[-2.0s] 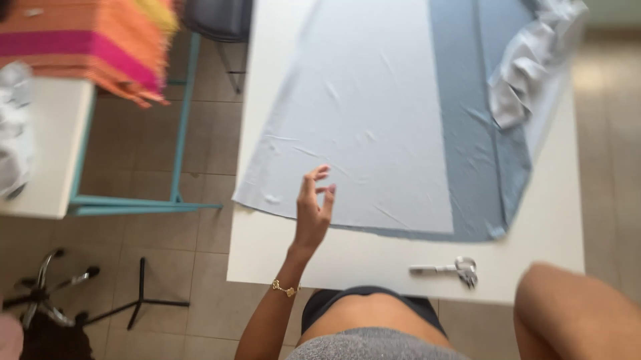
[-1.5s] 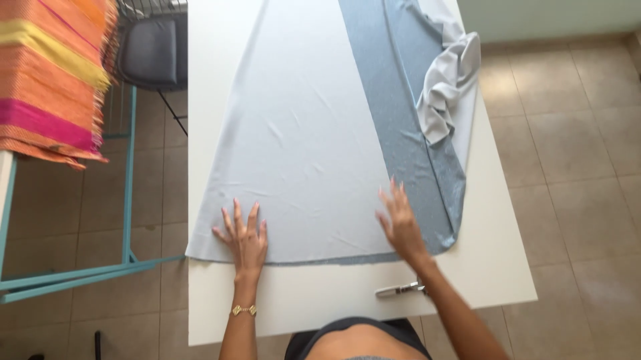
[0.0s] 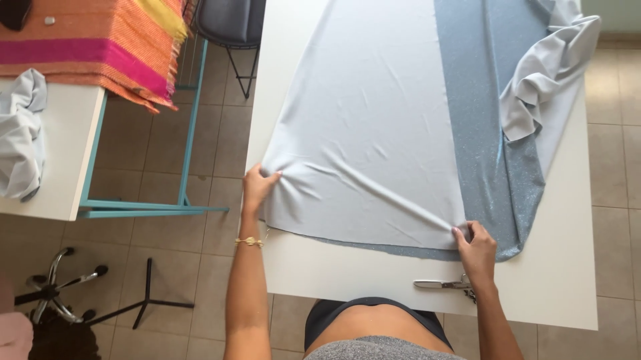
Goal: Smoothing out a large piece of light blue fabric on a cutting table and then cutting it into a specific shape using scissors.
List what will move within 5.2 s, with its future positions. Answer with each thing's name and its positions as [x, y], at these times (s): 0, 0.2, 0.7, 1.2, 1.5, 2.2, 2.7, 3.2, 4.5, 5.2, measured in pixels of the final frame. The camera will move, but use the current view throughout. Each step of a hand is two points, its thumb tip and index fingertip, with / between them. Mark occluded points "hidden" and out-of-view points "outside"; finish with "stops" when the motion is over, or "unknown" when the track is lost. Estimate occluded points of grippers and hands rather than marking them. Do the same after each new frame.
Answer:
large light blue fabric: [421, 120] [419, 119] [417, 119] [412, 113] [406, 102] [407, 117] [405, 146] [401, 140] [407, 123] [407, 123]
left hand: [282, 175]/[271, 170] [271, 170]/[260, 158] [255, 184]/[262, 174] [272, 167]/[276, 148] [316, 116]/[308, 97] [287, 179]/[276, 160] [242, 204]/[234, 199] [231, 201]/[227, 203] [303, 211]/[288, 187] [290, 217]/[274, 197]
right hand: [456, 230]/[462, 228] [457, 233]/[462, 229] [455, 236]/[462, 231] [454, 235]/[460, 230] [453, 231]/[459, 230] [454, 239]/[465, 235] [463, 246]/[473, 231] [454, 254]/[467, 242] [462, 207]/[480, 184] [426, 279]/[428, 254]

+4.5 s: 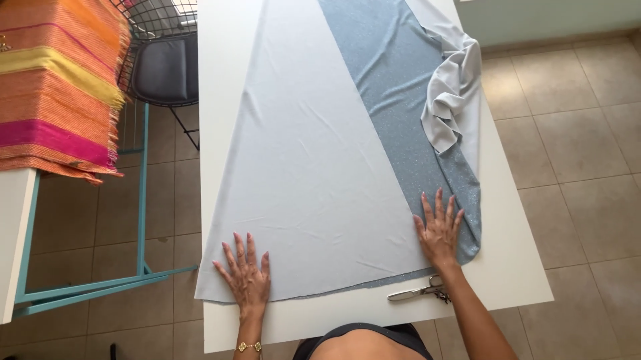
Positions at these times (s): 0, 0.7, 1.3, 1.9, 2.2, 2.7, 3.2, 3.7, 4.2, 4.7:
large light blue fabric: [346, 150] [346, 150] [346, 150] [346, 150] [346, 150] [346, 150] [356, 153] stops
silver metal scissors: [425, 291] [425, 291] [427, 289] [442, 266] [457, 257] [481, 255] [473, 252] stops
left hand: [268, 255]/[248, 234] [256, 264]/[236, 247] [256, 264]/[236, 247] [227, 275]/[204, 265] [221, 280]/[193, 276] [215, 280]/[192, 279] [207, 291]/[193, 284] [202, 297]/[199, 296] stops
right hand: [414, 218]/[424, 193] [398, 294]/[393, 269] [434, 296]/[434, 288] [441, 275]/[439, 273] [449, 253]/[445, 250] [486, 249]/[478, 241] [489, 241]/[470, 229] [486, 239]/[465, 227] stops

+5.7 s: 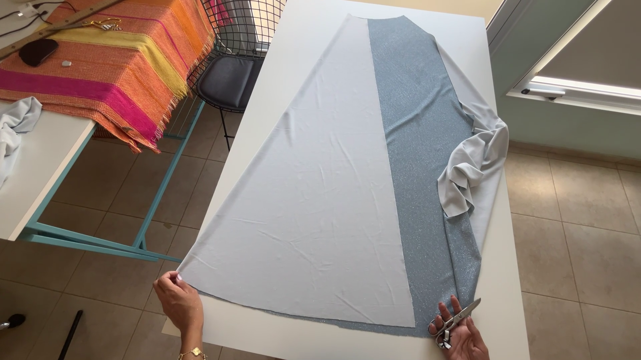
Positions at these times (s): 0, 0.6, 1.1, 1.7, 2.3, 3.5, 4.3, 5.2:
silver metal scissors: [454, 322] [454, 322] [454, 321] [453, 321] [454, 321] [418, 308] [226, 278] [366, 311]
left hand: [176, 280]/[175, 275] [175, 280]/[174, 275] [169, 285]/[168, 277] [170, 288]/[168, 278] [170, 287]/[167, 277] [271, 288]/[278, 279] [210, 232]/[225, 230] [206, 232]/[199, 218]
right hand: [468, 317]/[452, 299] [468, 317]/[452, 299] [468, 316]/[452, 299] [468, 317]/[452, 299] [468, 316]/[451, 299] [401, 310]/[415, 310] [229, 278]/[225, 264] [364, 303]/[355, 306]

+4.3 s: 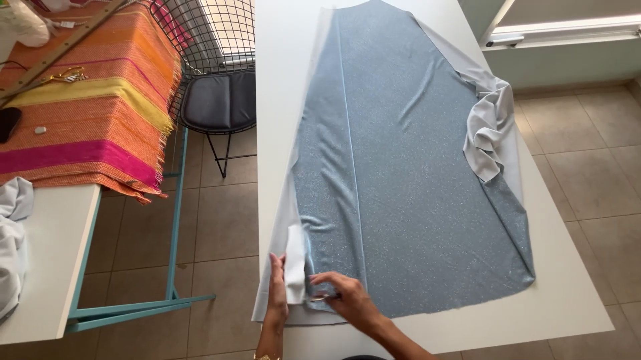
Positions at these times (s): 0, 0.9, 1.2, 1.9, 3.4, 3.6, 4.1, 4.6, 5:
large light blue fabric: [396, 175] [395, 176] [393, 175] [400, 170] [429, 184] [429, 184] [429, 184] [438, 191] [450, 189]
silver metal scissors: [320, 297] [446, 286] [480, 271] [486, 176] [530, 304] [526, 308] [517, 300] [517, 300] [515, 307]
left hand: [277, 258]/[284, 252] [268, 259]/[255, 247] [285, 251]/[268, 233] [344, 254]/[336, 230] [285, 304]/[266, 287] [279, 305]/[263, 288] [278, 306]/[263, 289] [349, 281]/[337, 268] [506, 263]/[497, 245]
right hand: [322, 296]/[316, 284] [442, 279]/[432, 284] [468, 269]/[468, 264] [480, 178]/[482, 174] [530, 299]/[528, 299] [530, 301]/[523, 301] [528, 307]/[517, 304] [528, 304]/[519, 301] [523, 310]/[516, 301]

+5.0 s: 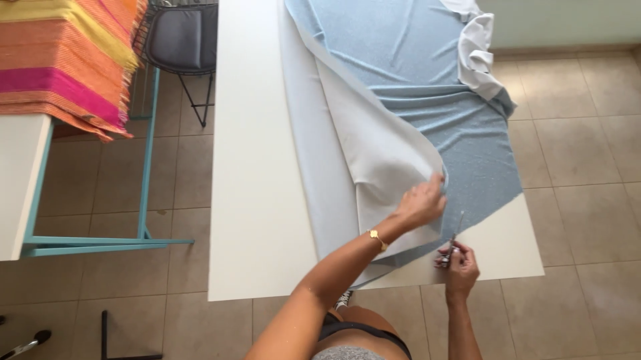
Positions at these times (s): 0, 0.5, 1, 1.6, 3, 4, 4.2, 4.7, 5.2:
large light blue fabric: [396, 125] [367, 198] stops
silver metal scissors: [452, 246] [449, 250] [345, 328] [328, 334] [330, 324] [330, 330] [331, 331] [326, 311] [323, 303]
left hand: [444, 202]/[440, 186] [313, 237]/[320, 226] [308, 267]/[311, 263] [326, 311]/[336, 289] [319, 296]/[331, 284] [329, 327]/[339, 293] [330, 326]/[340, 293] [293, 290]/[300, 276] [287, 289]/[296, 277]
right hand: [457, 249]/[454, 241] [441, 267]/[450, 248] [348, 357]/[351, 328] [327, 344]/[331, 319] [327, 329]/[334, 320] [329, 326]/[335, 323] [330, 324]/[335, 323] [319, 329]/[328, 316] [315, 318]/[326, 308]

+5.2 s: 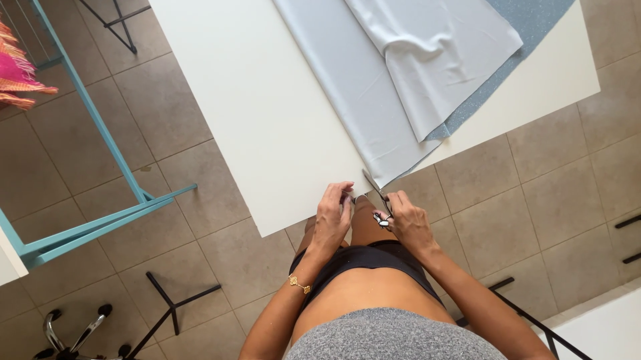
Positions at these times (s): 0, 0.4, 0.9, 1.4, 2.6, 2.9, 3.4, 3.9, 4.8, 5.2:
large light blue fabric: [413, 65] [413, 65] [413, 65] [413, 65] [420, 55] [415, 53] [415, 54] [415, 52] [421, 44] [421, 44]
silver metal scissors: [381, 198] [383, 200] [379, 200] [381, 204] [388, 195] [387, 193] [387, 194] [382, 191] [371, 172] [367, 165]
left hand: [348, 198]/[354, 183] [345, 199]/[353, 184] [351, 201]/[353, 184] [371, 198]/[362, 185] [382, 195]/[382, 198] [382, 194]/[381, 197] [381, 194]/[383, 193] [382, 195]/[385, 194] [383, 195]/[381, 194] [387, 195]/[384, 197]
right hand: [377, 215]/[386, 202] [380, 211]/[388, 204] [383, 226]/[384, 207] [388, 229]/[380, 208] [392, 207]/[398, 204] [390, 207]/[396, 204] [388, 208]/[392, 209] [381, 201]/[387, 205] [369, 186]/[378, 190] [360, 181]/[373, 180]

